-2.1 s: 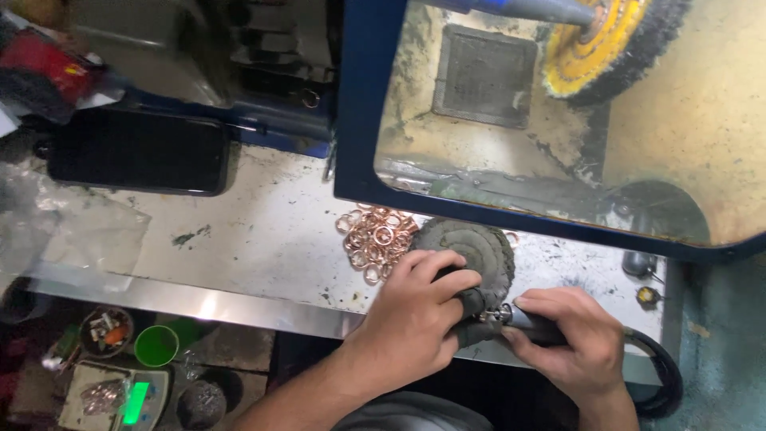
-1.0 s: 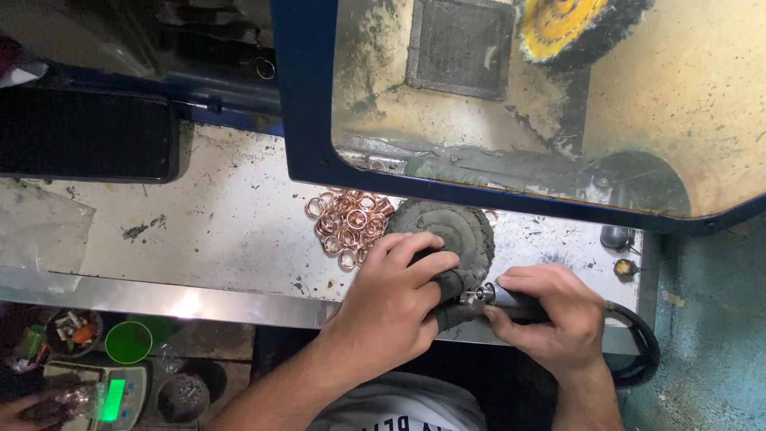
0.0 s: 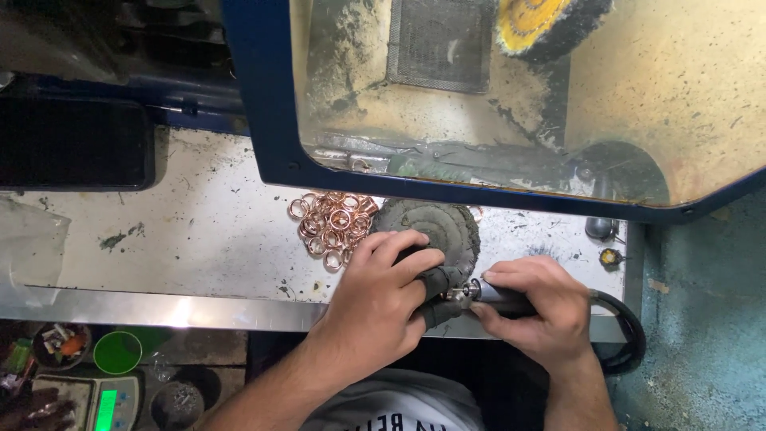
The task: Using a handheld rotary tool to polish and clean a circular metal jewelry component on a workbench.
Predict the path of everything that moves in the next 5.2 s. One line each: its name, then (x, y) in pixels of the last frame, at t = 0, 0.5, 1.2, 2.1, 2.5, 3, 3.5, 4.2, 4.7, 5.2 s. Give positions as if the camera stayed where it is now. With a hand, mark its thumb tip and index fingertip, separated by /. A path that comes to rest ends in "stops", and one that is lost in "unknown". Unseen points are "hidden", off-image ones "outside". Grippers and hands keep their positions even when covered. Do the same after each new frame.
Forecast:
handheld rotary tool with black cable: (503, 295) (503, 299) (501, 297) (542, 282) (537, 282) (537, 282) (538, 280) (516, 214) (479, 263) (516, 259)
rose-gold metal ring: (450, 295) (453, 296) (451, 296) (410, 273) (366, 217) hidden hidden hidden hidden hidden
rose-gold metal ring: hidden hidden hidden hidden hidden hidden hidden (397, 320) (391, 326) (448, 287)
left hand: (414, 305)/(418, 296) (415, 304)/(419, 296) (416, 303)/(421, 295) (408, 291)/(388, 265) (364, 249)/(343, 221) (358, 243)/(328, 234) (352, 248)/(324, 218) (386, 324)/(381, 296) (383, 323)/(368, 274) (414, 305)/(409, 288)
right hand: (471, 302)/(490, 279) (471, 305)/(490, 283) (470, 305)/(489, 280) (511, 280)/(542, 265) (507, 281)/(538, 265) (508, 282)/(536, 264) (506, 281)/(538, 263) (477, 217)/(513, 187) (447, 291)/(456, 235) (467, 282)/(504, 224)

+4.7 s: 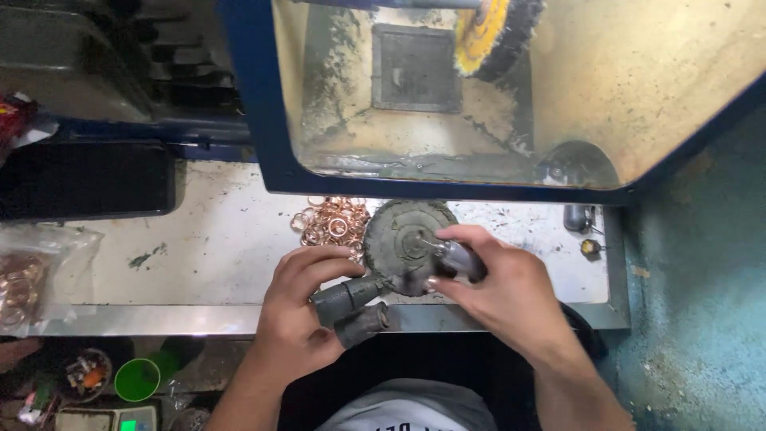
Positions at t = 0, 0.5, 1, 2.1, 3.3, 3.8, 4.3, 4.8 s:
handheld rotary tool with black cable: (462, 259) (495, 253) (489, 262) (496, 267) (501, 269) (492, 268) (486, 218) (505, 235)
rose-gold metal ring: (383, 316) (436, 283) (433, 290) (434, 293) (436, 293) (431, 291) (436, 286) (437, 290)
left hand: (376, 315)/(359, 271) (406, 302)/(400, 286) (406, 305)/(404, 289) (416, 302)/(405, 295) (405, 301)/(408, 294) (413, 301)/(409, 291) (440, 303)/(412, 283) (437, 306)/(413, 288)
right hand: (435, 287)/(439, 235) (452, 277)/(481, 223) (441, 297)/(469, 237) (448, 297)/(479, 238) (453, 294)/(489, 234) (449, 288)/(497, 245) (465, 218)/(508, 234) (483, 243)/(502, 217)

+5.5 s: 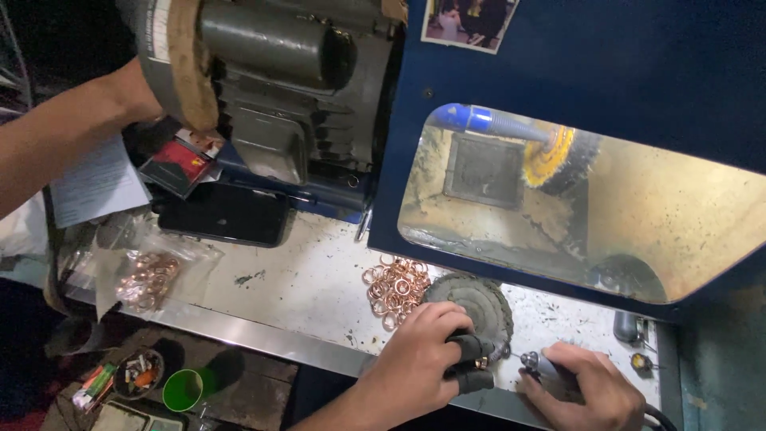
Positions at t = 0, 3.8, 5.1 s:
handheld rotary tool with black cable: (553, 375) (558, 377) (533, 369)
left hand: (482, 381)/(465, 356) (484, 387)/(468, 361) (491, 367)/(469, 354)
right hand: (520, 368)/(548, 353) (533, 376)/(553, 356) (502, 372)/(519, 347)

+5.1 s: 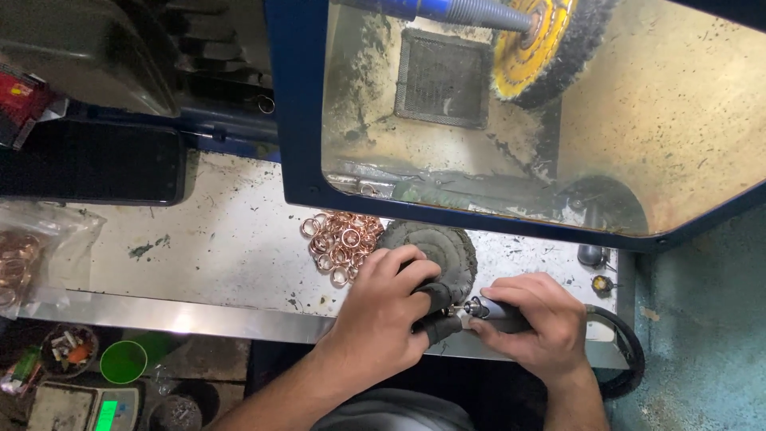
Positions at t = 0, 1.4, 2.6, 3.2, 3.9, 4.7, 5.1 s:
left hand: (456, 320)/(431, 307) (434, 330)/(437, 306) (430, 327)/(431, 305) (429, 317)/(428, 309) (429, 316)/(425, 310) (420, 320)/(423, 311) (421, 321)/(419, 314)

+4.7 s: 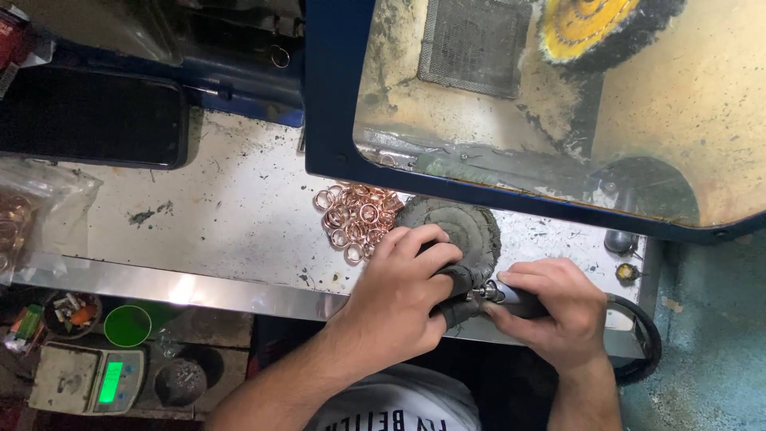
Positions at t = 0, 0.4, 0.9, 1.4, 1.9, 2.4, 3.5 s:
handheld rotary tool with black cable: (518, 298) (520, 300) (520, 298) (520, 298) (517, 300) (562, 283) (528, 303)
left hand: (437, 304)/(441, 295) (439, 305)/(437, 298) (445, 302)/(441, 296) (450, 303)/(444, 293) (442, 303)/(445, 292) (477, 318)/(442, 291) (474, 306)/(451, 288)
right hand: (483, 303)/(503, 277) (485, 303)/(508, 279) (487, 305)/(505, 278) (487, 306)/(502, 278) (485, 306)/(501, 278) (528, 276)/(561, 262) (490, 310)/(518, 281)

